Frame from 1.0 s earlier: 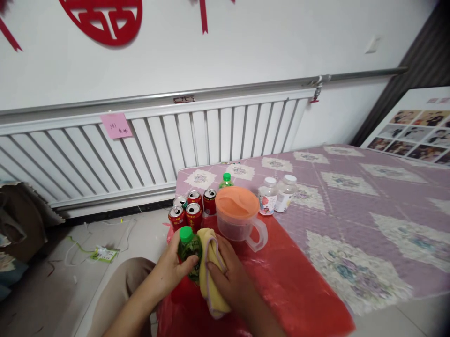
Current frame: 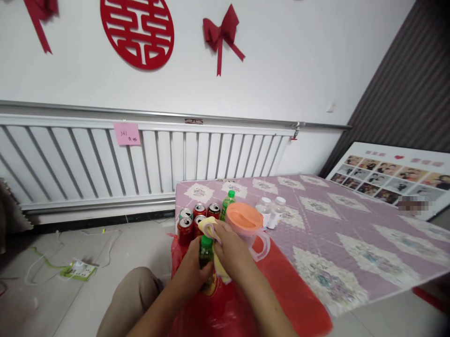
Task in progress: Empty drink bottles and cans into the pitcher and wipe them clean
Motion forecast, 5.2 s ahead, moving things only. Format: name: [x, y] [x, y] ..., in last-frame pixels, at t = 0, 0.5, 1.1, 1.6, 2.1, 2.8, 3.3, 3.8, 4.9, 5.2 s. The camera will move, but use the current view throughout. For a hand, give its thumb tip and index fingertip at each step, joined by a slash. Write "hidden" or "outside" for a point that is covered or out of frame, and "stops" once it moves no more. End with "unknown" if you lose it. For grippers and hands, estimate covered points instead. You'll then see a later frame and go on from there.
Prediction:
green tea bottle: [207, 262] [205, 259] [206, 258] [202, 255] [202, 255] [202, 255] [204, 261] [200, 261] [203, 264] [198, 253]
yellow cloth: [214, 243] [217, 273] [217, 271] [215, 274] [208, 280] [209, 303] [210, 313] [209, 290] [210, 295] [207, 275]
left hand: [211, 262]/[210, 236] [213, 264]/[209, 237] [208, 267]/[207, 235] [206, 269]/[205, 237] unknown
right hand: [220, 241]/[207, 227] [222, 271]/[217, 248] [222, 271]/[219, 249] [218, 285]/[212, 257] [217, 314]/[204, 277] [217, 295]/[217, 270] [217, 298]/[219, 276] [217, 280]/[221, 257] [215, 280]/[220, 259] [212, 269]/[220, 244]

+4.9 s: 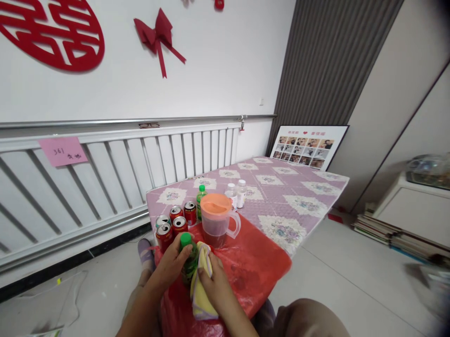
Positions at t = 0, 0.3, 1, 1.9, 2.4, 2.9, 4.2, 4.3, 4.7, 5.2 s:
green tea bottle: [188, 258] [182, 252] [183, 255] [187, 257] [187, 257] [186, 257] [216, 259] [217, 259] [249, 256] [293, 244]
yellow cloth: [201, 283] [194, 266] [194, 267] [233, 276] [237, 263] [237, 260] [253, 268] [253, 268] [253, 268] [255, 279]
left hand: [191, 244]/[193, 241] [189, 241]/[187, 235] [185, 244]/[187, 233] [185, 243]/[187, 235] [185, 245]/[186, 235] [191, 262]/[179, 240] [219, 253]/[214, 238] [220, 253]/[215, 239] [255, 258]/[244, 235] [265, 262]/[265, 255]
right hand: [204, 268]/[204, 248] [197, 259]/[200, 235] [196, 261]/[198, 238] [233, 266]/[229, 246] [237, 277]/[234, 254] [239, 274]/[235, 253] [220, 290]/[222, 252] [221, 290]/[223, 252] [241, 278]/[249, 251] [281, 253]/[289, 247]

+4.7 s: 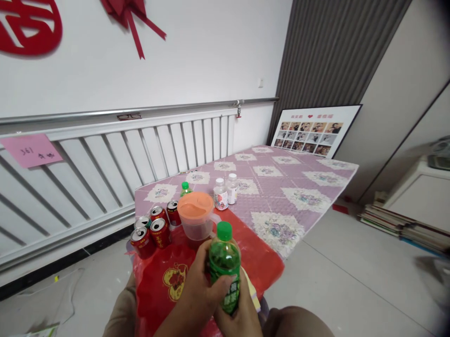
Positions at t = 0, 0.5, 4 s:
green tea bottle: [225, 269] [286, 246] [240, 186]
yellow cloth: [250, 292] [237, 289] [223, 246]
left hand: [228, 275]/[220, 244] [250, 269]/[251, 260] [171, 261]/[183, 243]
right hand: [216, 293]/[230, 259] [267, 261]/[279, 253] [231, 179]/[232, 175]

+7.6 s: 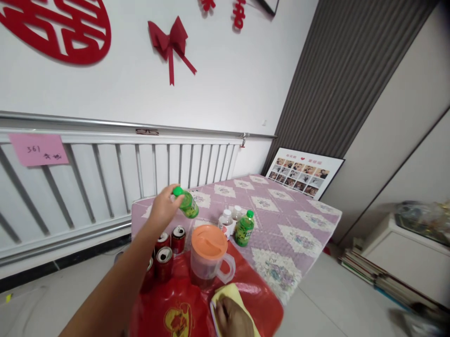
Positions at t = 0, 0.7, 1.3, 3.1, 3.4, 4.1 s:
yellow cloth: hidden [231, 317] [232, 317] [232, 331] stops
green tea bottle: [187, 203] [168, 301] [173, 307] [173, 310] [174, 312] [173, 308]
green bottle cap: [177, 191] [166, 273] [173, 285] stops
left hand: [182, 196]/[180, 187] [168, 280]/[168, 261] [179, 297]/[178, 277] [176, 300]/[178, 282] stops

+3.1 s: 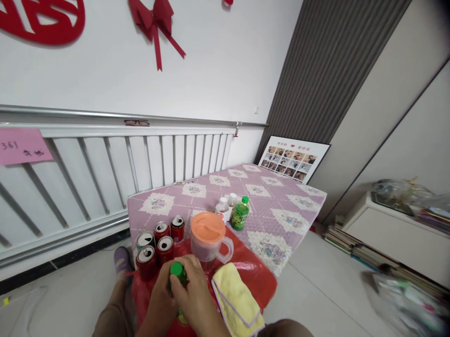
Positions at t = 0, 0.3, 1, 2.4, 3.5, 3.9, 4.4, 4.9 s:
green bottle cap: [176, 270] [177, 270] [177, 269] [177, 267] [177, 266] [178, 263] [230, 267] [251, 274]
right hand: [177, 280]/[171, 265] [174, 281]/[178, 259] [177, 279]/[175, 265] [176, 276]/[176, 265] [174, 275]/[175, 264] [178, 271]/[177, 258] [228, 271]/[226, 259] [254, 279]/[246, 271]

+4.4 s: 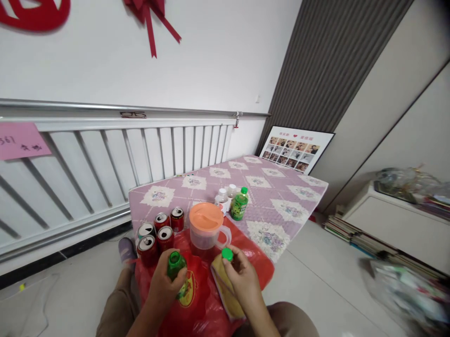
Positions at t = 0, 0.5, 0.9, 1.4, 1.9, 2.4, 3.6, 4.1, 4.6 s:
green tea bottle: [178, 273] [178, 274] [178, 273] [177, 271] [178, 271] [179, 269] [178, 265] stops
green bottle cap: [227, 254] [249, 261] [247, 262] [244, 263] [241, 265] hidden hidden hidden hidden
clear pitcher with orange lid: [205, 227] [205, 227] [205, 227] [205, 227] [205, 227] [204, 228] [212, 241] [208, 259] [200, 258]
right hand: [225, 257]/[224, 247] [252, 265]/[244, 258] [253, 267]/[248, 265] [243, 260]/[241, 249] [227, 232]/[222, 235] [222, 224]/[221, 235] [234, 217]/[247, 232] [226, 228]/[244, 245] [214, 227]/[231, 240]

